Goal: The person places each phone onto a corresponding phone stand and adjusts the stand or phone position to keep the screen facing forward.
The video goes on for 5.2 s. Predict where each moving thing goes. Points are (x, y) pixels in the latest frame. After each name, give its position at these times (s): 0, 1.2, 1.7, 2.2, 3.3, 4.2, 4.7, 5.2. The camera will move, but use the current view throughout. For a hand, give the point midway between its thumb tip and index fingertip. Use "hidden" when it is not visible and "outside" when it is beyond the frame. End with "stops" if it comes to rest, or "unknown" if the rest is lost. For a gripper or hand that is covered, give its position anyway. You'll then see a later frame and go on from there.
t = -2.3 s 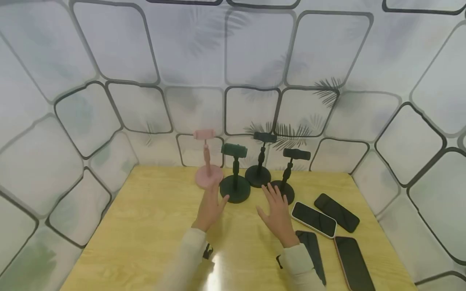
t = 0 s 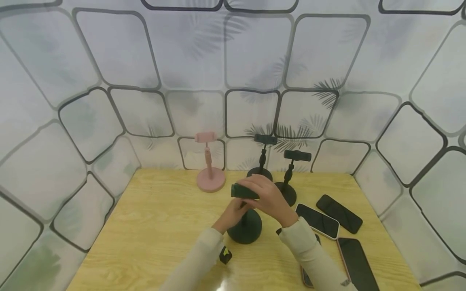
right hand: (240, 192) (240, 191) (252, 190) (284, 195) (309, 218) stops

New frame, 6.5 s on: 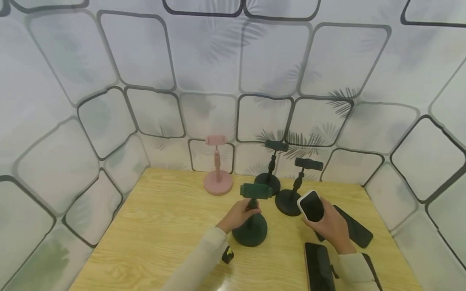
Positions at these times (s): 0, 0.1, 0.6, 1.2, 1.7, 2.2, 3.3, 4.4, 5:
dark green phone stand: (251, 217) (251, 216) (252, 216) (252, 216) (251, 219) (249, 222) (248, 228) (248, 232) (249, 232)
phone in white case: (314, 212) (312, 210) (307, 201) (290, 197) (270, 198) (264, 198) (257, 197) stops
left hand: (260, 210) (260, 210) (260, 209) (260, 209) (260, 208) (256, 207) (255, 208) (257, 207) (250, 191)
right hand: (310, 207) (308, 206) (302, 196) (283, 189) (265, 188) (261, 186) (256, 185) stops

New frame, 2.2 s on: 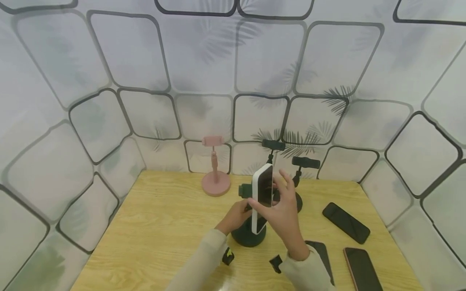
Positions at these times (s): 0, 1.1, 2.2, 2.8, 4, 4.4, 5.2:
dark green phone stand: (248, 222) (246, 228) (247, 232) (248, 233) stops
left hand: (255, 207) (253, 208) (256, 207) (248, 192) (246, 200) stops

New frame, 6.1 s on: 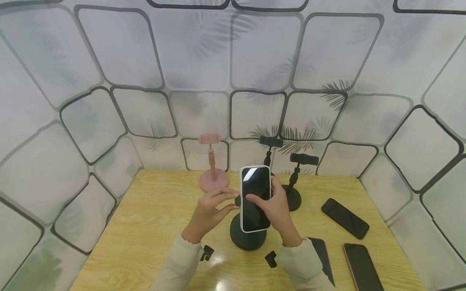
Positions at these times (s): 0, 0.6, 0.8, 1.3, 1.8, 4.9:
right hand: (253, 186) (253, 185) (253, 186) (252, 186) (251, 188) (304, 253)

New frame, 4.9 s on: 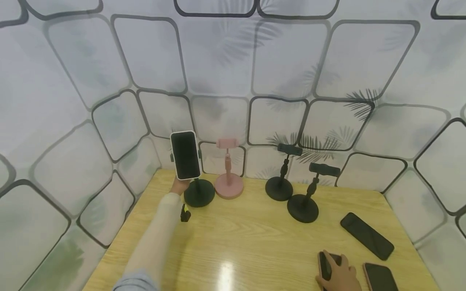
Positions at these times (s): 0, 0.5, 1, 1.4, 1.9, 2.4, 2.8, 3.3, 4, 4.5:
pink phone stand: (228, 169) (228, 169) (228, 169) (233, 174) (246, 191) (261, 212) (264, 215) stops
phone in pink case: (333, 273) (333, 272) (327, 267) (317, 255) (316, 253) (314, 253) (313, 250) (319, 251) (316, 242) (315, 235)
right hand: (319, 266) (320, 265) (316, 260) (307, 240) (306, 238) (308, 237) (309, 236) (315, 242) (312, 233) (313, 230)

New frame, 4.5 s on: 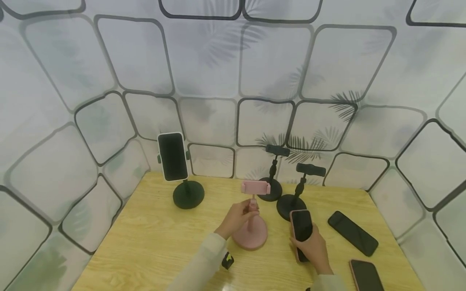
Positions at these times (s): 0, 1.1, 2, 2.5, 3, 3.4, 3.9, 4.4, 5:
pink phone stand: (253, 216) (252, 216) (256, 223) (255, 226) (254, 230) stops
phone in pink case: (303, 234) (301, 212) (274, 199) (267, 199) (263, 198) stops
left hand: (259, 210) (259, 210) (261, 214) (260, 215) (259, 214) (261, 213) (254, 202) (249, 196) (249, 199)
right hand: (301, 229) (297, 207) (269, 194) (263, 193) (260, 193) stops

